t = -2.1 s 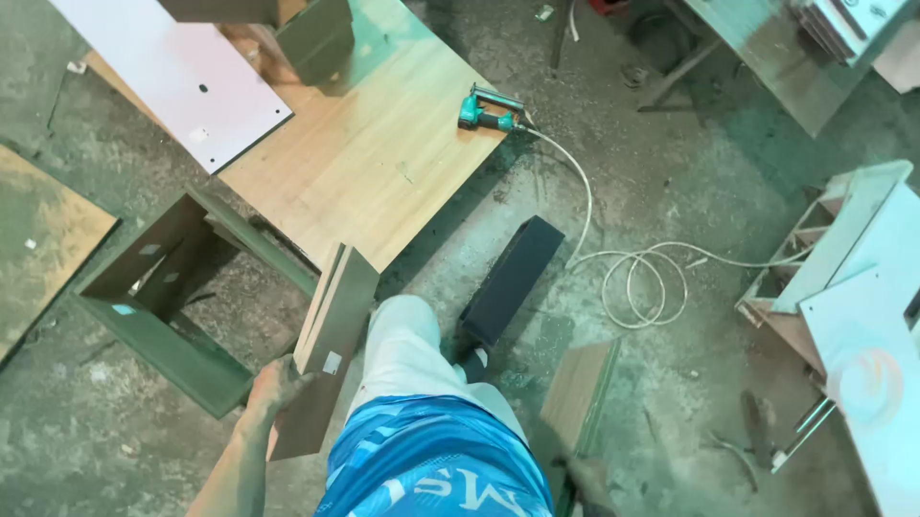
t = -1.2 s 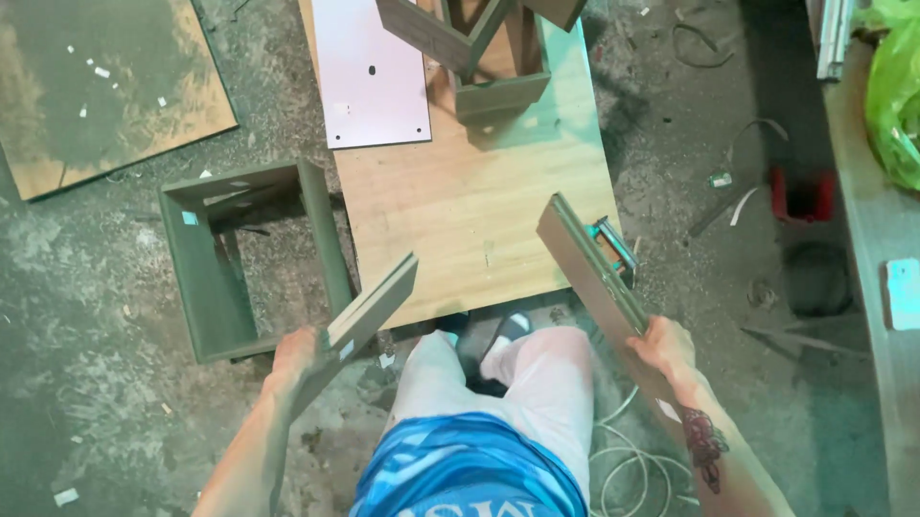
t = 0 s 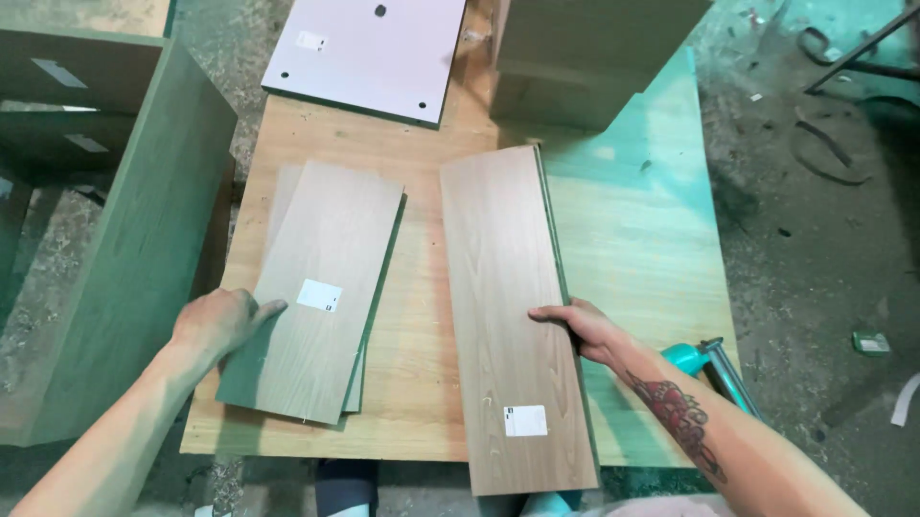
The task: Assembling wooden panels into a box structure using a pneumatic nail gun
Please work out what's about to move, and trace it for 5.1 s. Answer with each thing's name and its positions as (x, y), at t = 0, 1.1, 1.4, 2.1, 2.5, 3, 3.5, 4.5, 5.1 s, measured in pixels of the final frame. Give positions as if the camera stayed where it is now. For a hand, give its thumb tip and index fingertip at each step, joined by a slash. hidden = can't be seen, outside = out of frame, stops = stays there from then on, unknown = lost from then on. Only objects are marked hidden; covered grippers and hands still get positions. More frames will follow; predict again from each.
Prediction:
short wooden panel with white label: (316, 290) (308, 268) stops
short wooden panel with white label: (282, 208) (360, 361) stops
long wooden panel with white label: (513, 316) (511, 331) (511, 329) (523, 333) (529, 354) (633, 352) (659, 357) (666, 364) (643, 352)
long wooden panel with white label: (558, 251) (545, 229) (545, 229) (545, 229) (545, 229) (502, 282) (496, 273) (335, 325) (274, 289)
left hand: (279, 307)/(251, 328) (478, 339)/(445, 335) (478, 349)/(454, 334) (477, 349)/(454, 315) (489, 347)/(463, 320) (517, 372)/(478, 322) (508, 387)/(527, 373) (222, 304)/(213, 275) outside/(67, 188)
right hand: (531, 316)/(539, 309) (526, 365)/(556, 332) (526, 357)/(555, 340) (540, 347)/(580, 344) (543, 351)/(551, 349) (623, 351)/(638, 353) (621, 346)/(627, 347) (612, 345)/(612, 347) (603, 335)/(611, 342)

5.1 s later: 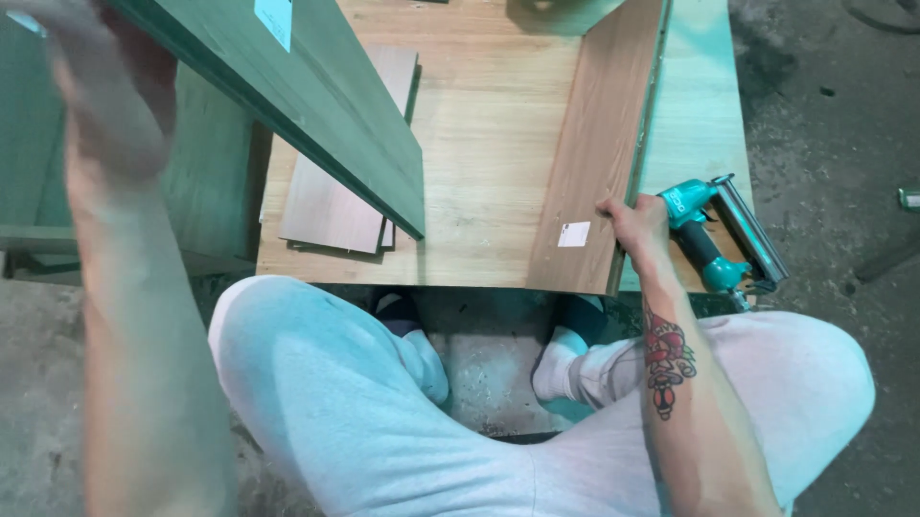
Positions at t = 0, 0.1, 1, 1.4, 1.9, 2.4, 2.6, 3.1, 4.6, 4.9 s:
short wooden panel with white label: (333, 201) (333, 201) (333, 201) (333, 201) (333, 201) (316, 65) (288, 14) outside (538, 144) (561, 178)
long wooden panel with white label: (601, 144) (598, 144) (572, 113) (541, 80) (488, 76) (488, 76) (488, 76) (488, 76) (642, 132) (652, 102)
long wooden panel with white label: (295, 86) (241, 95) (271, 141) (277, 151) (242, 160) (253, 156) (286, 159) (344, 168) (348, 145) (348, 145)
left hand: (120, 33)/outside (280, 119)/(156, 98) unknown
right hand: (606, 205)/(616, 215) (605, 208)/(615, 219) (601, 213)/(612, 230) (620, 214)/(639, 221) (591, 197)/(616, 196) (408, 144)/(423, 153) (443, 129)/(457, 127) (530, 142)/(533, 114) (630, 234)/(643, 242) (662, 221)/(677, 222)

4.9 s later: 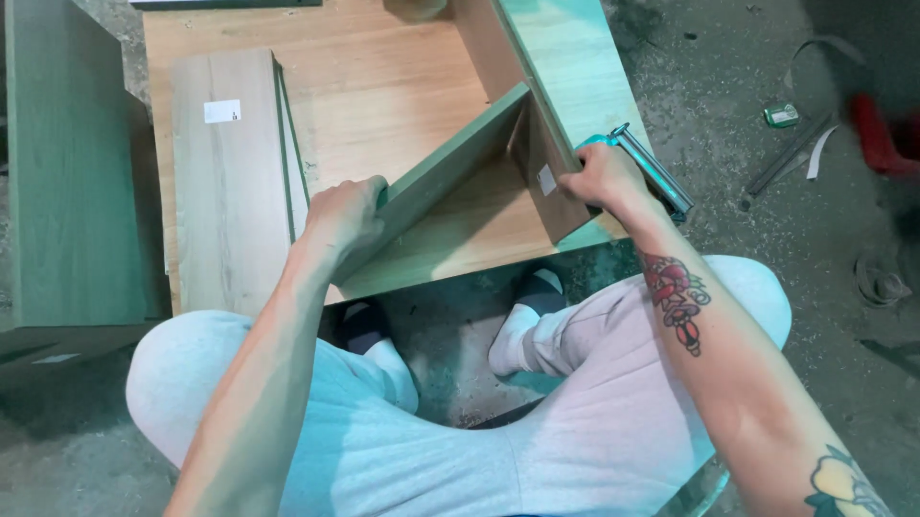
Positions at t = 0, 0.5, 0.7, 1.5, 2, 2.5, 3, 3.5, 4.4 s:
short wooden panel with white label: (428, 180) (404, 215) (424, 225) (415, 241) (411, 241) (414, 250) (406, 234) (398, 227) (384, 191)
long wooden panel with white label: (517, 79) (530, 111) (539, 118) (520, 112) (521, 110) (518, 112) (514, 104) (524, 92) (554, 96)
left hand: (372, 218)/(379, 194) (375, 240)/(378, 212) (382, 248)/(388, 234) (428, 239)/(424, 231) (422, 237)/(419, 231) (422, 244)/(424, 240) (418, 232)/(413, 224) (422, 230)/(421, 223) (511, 203)/(505, 203)
right hand: (563, 185)/(578, 182) (585, 173)/(579, 168) (576, 176)/(569, 164) (551, 151)/(559, 153) (530, 153)/(538, 155) (537, 150)/(542, 145) (533, 145)/(539, 144) (546, 171)/(554, 178) (531, 152)/(533, 158)

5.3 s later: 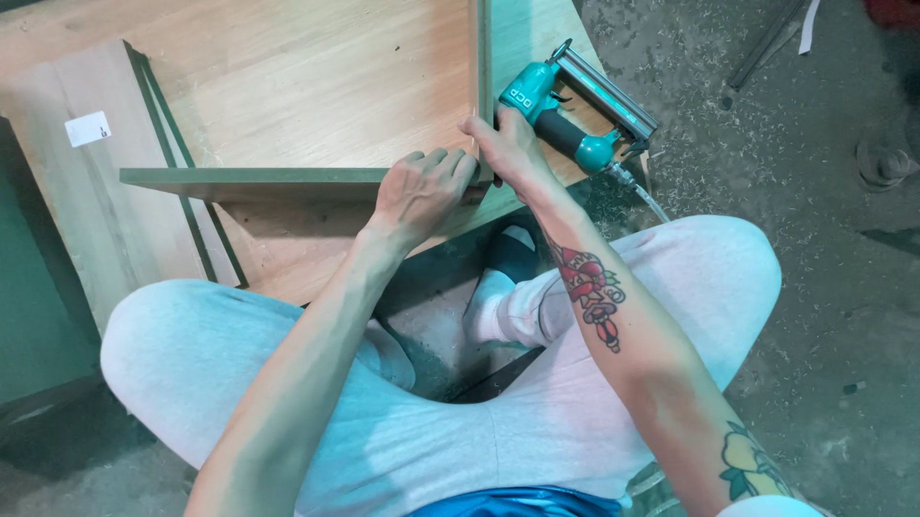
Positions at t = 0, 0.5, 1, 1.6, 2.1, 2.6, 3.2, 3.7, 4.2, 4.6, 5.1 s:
short wooden panel with white label: (309, 187) (305, 185) (302, 190) (301, 187) (300, 189) (303, 192) (304, 190) (301, 191) (296, 190) stops
long wooden panel with white label: (482, 69) (477, 69) (471, 79) (452, 96) stops
teal pneumatic nail gun: (575, 108) (575, 108) (575, 108) (575, 108) (575, 108) (575, 108) (575, 108) (557, 100) (550, 88) (664, 75) (625, 166)
left hand: (466, 176)/(457, 172) (474, 173)/(459, 161) (469, 173)/(456, 161) (442, 165)/(444, 175) (440, 161)/(440, 175) (465, 168)/(446, 176) (462, 166)/(448, 176) (446, 170)/(443, 167) (446, 169)/(441, 165) (441, 166)/(437, 157) (440, 168)/(436, 164)
right hand: (459, 118)/(476, 136) (474, 92)/(473, 103) (504, 100)/(480, 119) (499, 173)/(494, 162) (500, 175)/(493, 168) (502, 178)/(494, 168) (509, 180)/(502, 170) (549, 154)/(577, 103) (558, 101)/(561, 89) (643, 62)/(644, 73) (645, 147)/(621, 170)

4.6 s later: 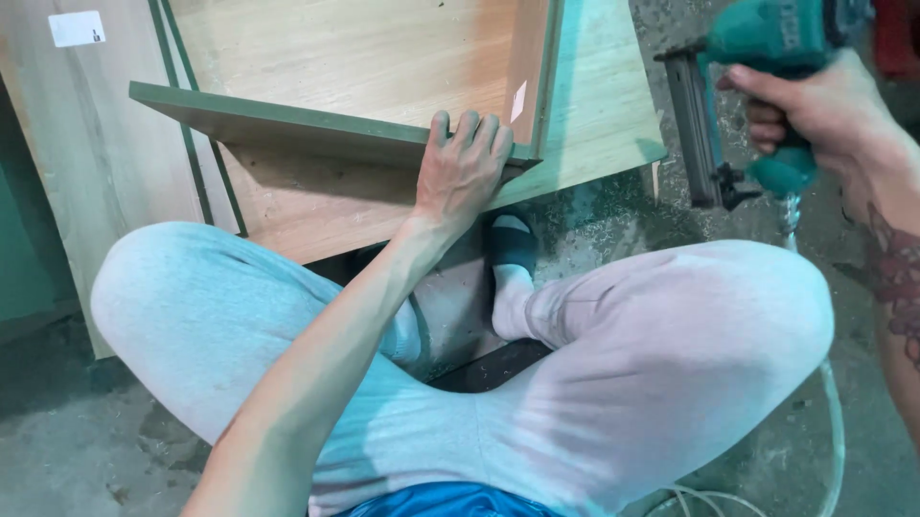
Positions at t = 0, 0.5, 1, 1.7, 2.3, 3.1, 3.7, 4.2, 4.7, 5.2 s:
teal pneumatic nail gun: (762, 93) (694, 182) (633, 198) (611, 210) stops
left hand: (496, 141)/(494, 131) (492, 143)/(489, 138) (500, 142)/(487, 152) (498, 144)/(486, 151) (512, 155)/(488, 151) (514, 155)/(486, 152) (502, 155)/(485, 150) (496, 156)/(484, 152) stops
right hand: (728, 75)/(722, 87) (702, 163)/(671, 181) (641, 176)/(609, 194) (620, 181)/(626, 217) (617, 182)/(626, 215) (615, 190)/(590, 209) (615, 189)/(598, 212) (615, 190)/(590, 209) stops

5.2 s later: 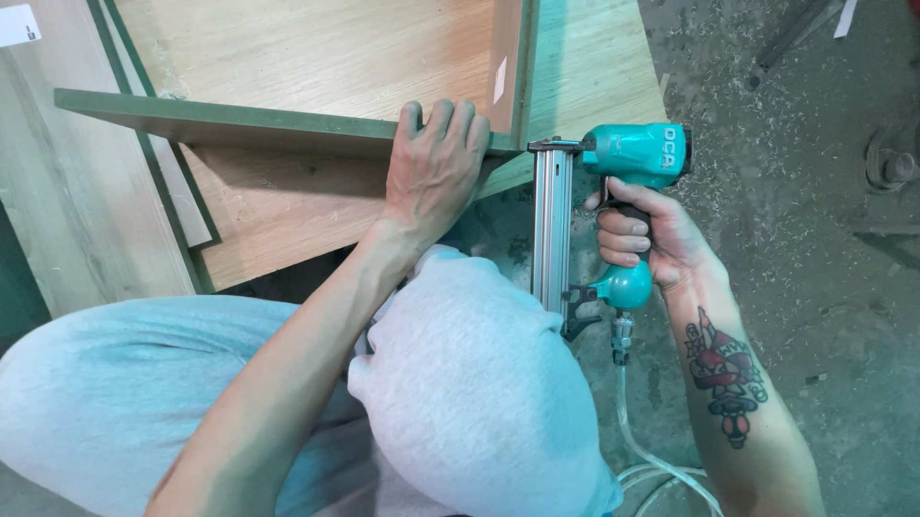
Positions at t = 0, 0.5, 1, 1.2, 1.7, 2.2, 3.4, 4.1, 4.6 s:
short wooden panel with white label: (285, 131) (290, 132) (299, 134) (307, 133) (319, 140) (310, 146) (328, 151) (340, 156) (338, 157)
teal pneumatic nail gun: (608, 210) (604, 215) (591, 231) (587, 231) (575, 231) (563, 232) (556, 237) stops
left hand: (483, 137)/(471, 134) (486, 142)/(471, 135) (492, 157)/(491, 146) (498, 161)/(495, 147) (506, 170)/(504, 154) (489, 153)/(488, 131) (479, 144)/(485, 140) stops
right hand: (617, 182)/(588, 199) (614, 181)/(597, 209) (605, 204)/(578, 219) (599, 204)/(574, 217) (586, 204)/(563, 218) (574, 208)/(557, 222) (565, 222)/(547, 233) stops

